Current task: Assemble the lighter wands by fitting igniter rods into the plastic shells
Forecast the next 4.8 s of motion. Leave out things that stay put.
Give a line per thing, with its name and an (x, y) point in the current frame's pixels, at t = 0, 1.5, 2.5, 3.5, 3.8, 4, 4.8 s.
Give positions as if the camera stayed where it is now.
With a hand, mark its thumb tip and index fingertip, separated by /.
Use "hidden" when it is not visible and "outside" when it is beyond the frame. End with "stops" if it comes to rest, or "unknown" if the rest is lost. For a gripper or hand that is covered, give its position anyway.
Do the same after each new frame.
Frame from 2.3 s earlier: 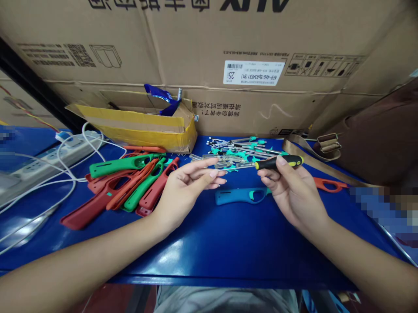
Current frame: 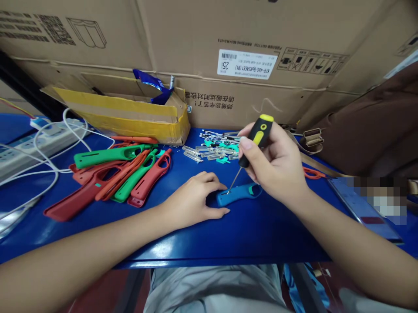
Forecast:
black and yellow screwdriver: (252, 150) (242, 163) (239, 162) (238, 166) (242, 168) (236, 168) (242, 170)
right hand: (239, 139)/(242, 138) (224, 172)/(229, 161) (225, 174)/(231, 141) (236, 174)/(231, 140) (232, 177)/(229, 148) (237, 175)/(227, 144) (230, 183)/(228, 148)

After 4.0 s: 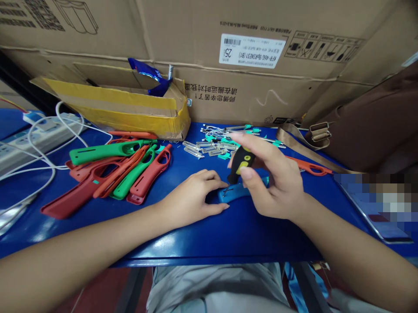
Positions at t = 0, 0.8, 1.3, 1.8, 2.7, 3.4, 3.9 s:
black and yellow screwdriver: (240, 164) (247, 166) (245, 164) (240, 163) (248, 172) (243, 171) (260, 176)
blue lighter wand: (238, 190) (237, 191) (240, 190) (240, 191) (237, 192) (235, 192) (229, 194)
right hand: (241, 172)/(231, 138) (234, 180)/(232, 142) (242, 168)/(237, 134) (252, 166)/(232, 138) (246, 175)/(235, 150) (242, 179)/(235, 152) (239, 184)/(237, 155)

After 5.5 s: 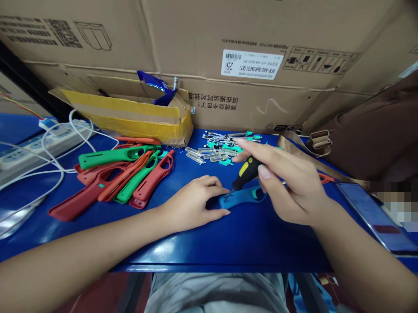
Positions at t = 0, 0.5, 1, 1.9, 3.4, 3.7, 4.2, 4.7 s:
black and yellow screwdriver: (246, 172) (243, 181) (256, 178) (245, 179) (241, 180) (237, 179) (240, 175) (242, 182)
right hand: (256, 172)/(233, 147) (251, 184)/(232, 164) (248, 177)/(241, 163) (248, 186)/(230, 167) (245, 186)/(222, 163) (245, 185)/(221, 165) (247, 178)/(226, 157) (243, 187)/(225, 171)

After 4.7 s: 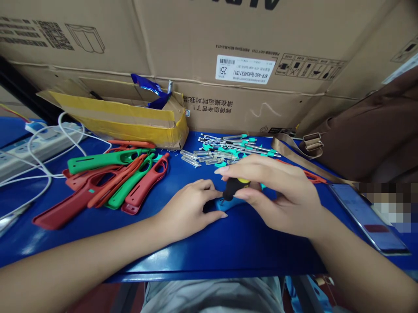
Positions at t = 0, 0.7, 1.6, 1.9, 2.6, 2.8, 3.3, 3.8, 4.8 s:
black and yellow screwdriver: (234, 186) (234, 184) (232, 198) (236, 184) (243, 180) (240, 178) (239, 184) (234, 187) (226, 198)
blue lighter wand: (233, 202) (232, 201) (223, 205) (227, 203) (231, 200) (235, 198) (235, 199) (232, 201) (236, 201)
right hand: (236, 191)/(217, 175) (240, 192)/(216, 167) (238, 203)/(206, 178) (235, 195)/(219, 158) (231, 186)/(224, 166) (246, 183)/(221, 155) (247, 186)/(219, 163) (242, 193)/(215, 168) (216, 204)/(211, 193)

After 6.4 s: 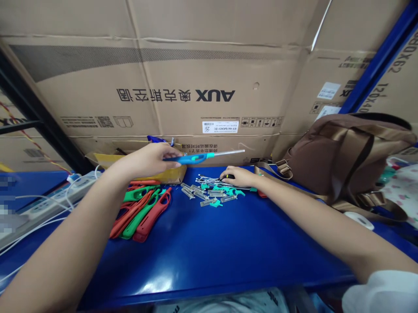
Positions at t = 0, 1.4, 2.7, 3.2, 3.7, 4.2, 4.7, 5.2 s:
black and yellow screwdriver: (229, 177) (259, 169) (259, 176) stops
blue lighter wand: (193, 159) (210, 169) stops
orange plastic shell half: (263, 194) (263, 194) (268, 198) (222, 218) (222, 215) (220, 211) (230, 196) (221, 231)
orange plastic shell half: hidden hidden hidden (222, 221) (222, 218) (220, 221) (222, 220) (216, 211)
left hand: (181, 164)/(183, 159) (218, 194)/(220, 192) (208, 211)/(209, 213) (215, 230)/(215, 221) (210, 225)/(211, 217) (211, 235)/(212, 205) (210, 227)/(213, 208) (207, 210)/(210, 208)
right hand: (223, 183)/(221, 177) (260, 172)/(254, 168) (272, 202)/(270, 199) (229, 231)/(224, 224) (229, 223)/(231, 220) (228, 207)/(230, 214) (240, 190)/(249, 199) (226, 230)/(229, 230)

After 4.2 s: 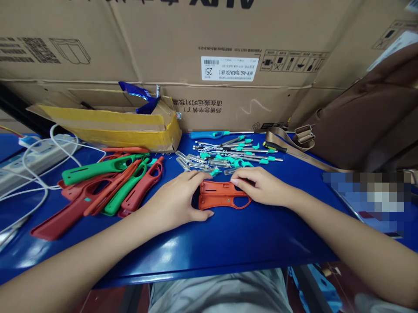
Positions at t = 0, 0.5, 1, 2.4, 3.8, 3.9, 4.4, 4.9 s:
orange plastic shell half: (223, 189) (239, 171) (224, 212) (219, 204) (217, 197) stops
orange plastic shell half: (223, 201) (226, 200) (218, 189) (220, 182) stops
metal igniter rod with wire: hidden hidden hidden (255, 157) (237, 177) (237, 177) (239, 193) (238, 194)
left hand: (211, 212)/(212, 178) (209, 203)/(213, 182) (206, 184)/(209, 182) (216, 211)/(223, 195) (209, 179)/(216, 179) (210, 178)/(216, 181) (211, 189)/(219, 187) (210, 190)/(217, 189)
right hand: (232, 181)/(234, 189) (251, 161)/(261, 173) (229, 208)/(233, 207) (252, 161)/(255, 159) (241, 179)/(240, 181) (242, 177)/(241, 180) (244, 193)/(245, 196) (243, 194)/(241, 198)

